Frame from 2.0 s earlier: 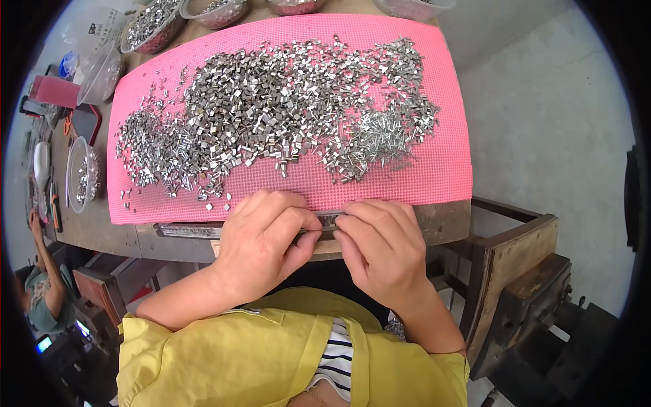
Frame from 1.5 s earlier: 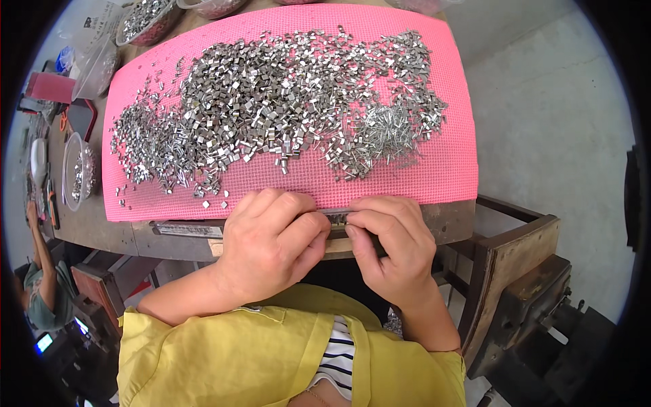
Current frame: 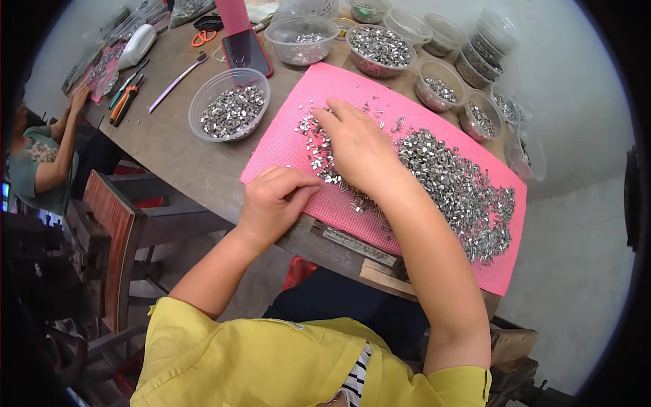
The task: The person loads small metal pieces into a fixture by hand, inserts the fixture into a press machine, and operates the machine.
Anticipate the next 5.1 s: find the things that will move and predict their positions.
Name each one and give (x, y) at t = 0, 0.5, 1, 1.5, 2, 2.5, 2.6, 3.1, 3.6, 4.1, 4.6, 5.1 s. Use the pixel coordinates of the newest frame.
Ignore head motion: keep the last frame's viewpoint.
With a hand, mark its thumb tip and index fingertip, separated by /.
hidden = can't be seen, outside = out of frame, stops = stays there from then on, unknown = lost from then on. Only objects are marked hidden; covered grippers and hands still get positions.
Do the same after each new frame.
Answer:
left hand: (312, 188)/(314, 181) (271, 195)/(273, 185) (286, 193)/(292, 182) (290, 184)/(297, 181) (290, 188)/(298, 180) (274, 194)/(273, 190) (275, 194)/(275, 189) (278, 194)/(275, 191) (276, 194)/(279, 191) (277, 196)/(279, 191) (277, 196)/(275, 193) (304, 219)/(306, 213)
right hand: (337, 137)/(318, 113) (327, 226)/(319, 195) (357, 253)/(336, 230) (371, 246)/(355, 222) (361, 236)/(358, 213) (328, 198)/(329, 192) (328, 200)/(331, 195) (325, 198)/(327, 194) (329, 194)/(331, 192) (329, 202)/(324, 195) (328, 196)/(331, 193) (424, 262)/(431, 255)

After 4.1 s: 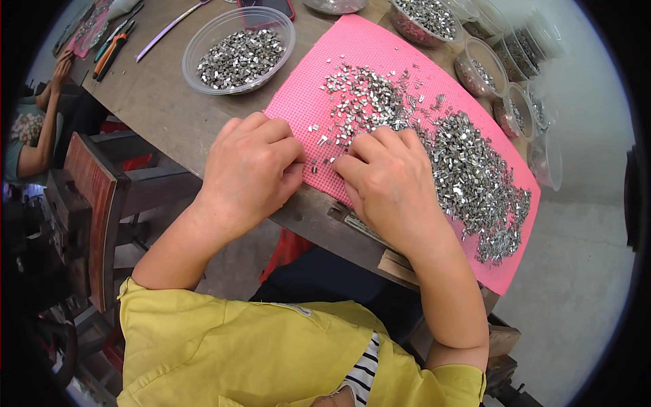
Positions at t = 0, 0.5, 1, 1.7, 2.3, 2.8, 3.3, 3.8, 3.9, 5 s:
left hand: (288, 165)/(292, 160) (289, 166)/(287, 162) (320, 197)/(325, 192) (397, 257)/(411, 258) (397, 261)/(413, 260) (397, 259)/(412, 255) (401, 255)/(419, 255) (413, 262)/(431, 257) (416, 263)/(435, 257) (307, 132)/(309, 123)
right hand: (349, 177)/(345, 170) (348, 170)/(352, 168) (441, 256)/(450, 251) (420, 270)/(430, 266) (424, 273)/(430, 267) (431, 273)/(442, 266) (425, 271)/(436, 265) (430, 275)/(440, 263) (434, 276)/(443, 266) (389, 217)/(390, 209)

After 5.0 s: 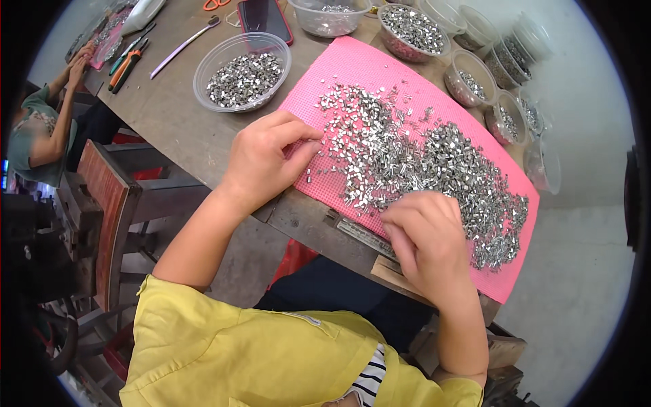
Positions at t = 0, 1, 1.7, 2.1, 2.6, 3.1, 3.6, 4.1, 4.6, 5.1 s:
left hand: (315, 147)/(316, 139) (308, 148)/(322, 141) (309, 152)/(323, 145) (297, 141)/(313, 135) (285, 133)/(300, 125) (292, 146)/(298, 136) (264, 128)/(262, 124) (267, 150)/(264, 147) (315, 195)/(316, 190) (342, 206)/(350, 197)
right hand: (391, 227)/(391, 218) (350, 143)/(351, 137) (342, 136)/(343, 132) (337, 147)/(338, 145) (338, 154)/(339, 149) (351, 153)/(353, 143) (459, 275)/(464, 271) (432, 283)/(440, 280) (435, 286)/(438, 285) (441, 286)/(444, 278)

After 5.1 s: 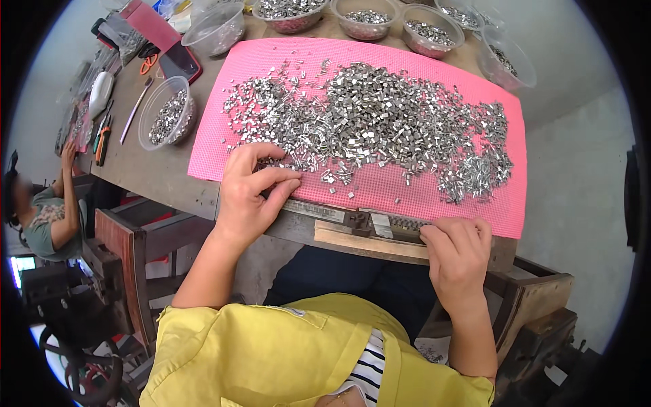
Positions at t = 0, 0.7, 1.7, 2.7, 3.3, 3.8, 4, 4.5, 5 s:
long hinged metal fixture: (376, 224) (376, 224) (376, 224) (376, 224) (375, 226) (388, 240) (390, 235) (369, 226) (369, 226)
left hand: (291, 185)/(293, 174) (273, 186)/(277, 179) (272, 181)/(276, 174) (372, 231)/(384, 226) (316, 231)/(325, 199) (327, 246)/(337, 244) (331, 238)/(342, 235) (320, 211)/(326, 197) (324, 193)/(324, 188)
right hand: (432, 239)/(429, 229) (436, 238)/(441, 227) (455, 226)/(461, 218) unknown

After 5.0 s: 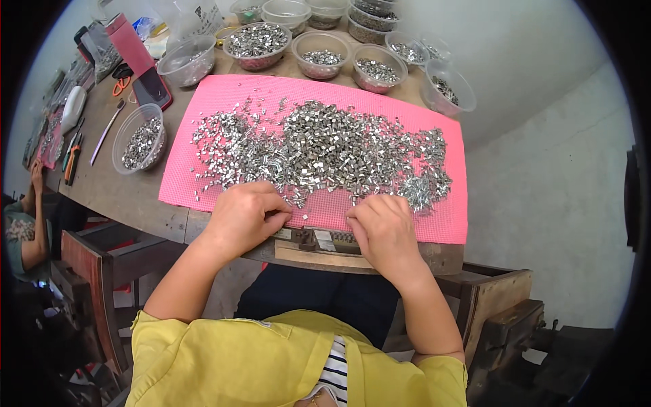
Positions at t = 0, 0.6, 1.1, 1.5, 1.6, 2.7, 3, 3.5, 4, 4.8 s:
left hand: (284, 216)/(284, 211) (297, 221)/(299, 214) (298, 225)/(301, 218) (297, 221)/(301, 216) (295, 221)/(301, 216) (303, 227)/(307, 224) (321, 241)/(326, 236) (320, 243)/(327, 235) (320, 247)/(327, 233) (313, 214)/(317, 202)
right hand: (352, 221)/(353, 217) (358, 209)/(355, 207) (357, 212)/(355, 205) (363, 213)/(351, 201) (362, 212)/(350, 200) (356, 220)/(357, 214) (352, 239)/(352, 232) (349, 249)/(344, 232) (362, 197)/(354, 165) (376, 242)/(365, 223)

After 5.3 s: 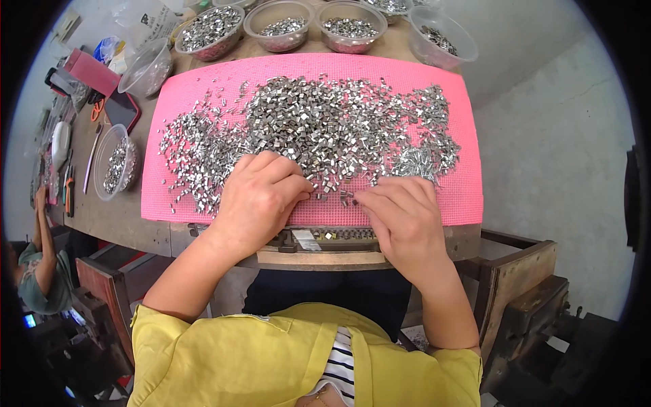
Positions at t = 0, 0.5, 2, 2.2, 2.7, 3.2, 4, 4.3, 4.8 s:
left hand: (302, 196)/(304, 193) (310, 199)/(312, 193) (324, 238)/(328, 231) (330, 240)/(335, 232) (333, 240)/(336, 231) (323, 245)/(328, 230) (322, 239)/(328, 230) (324, 242)/(330, 228) (324, 242)/(329, 237)
right hand: (370, 213)/(361, 197) (360, 212)/(356, 204) (377, 242)/(384, 242) (375, 240)/(381, 240) (362, 245)/(362, 234) (359, 242)/(360, 234) (358, 242)/(361, 233) (360, 242)/(363, 230) (364, 242)/(360, 227)

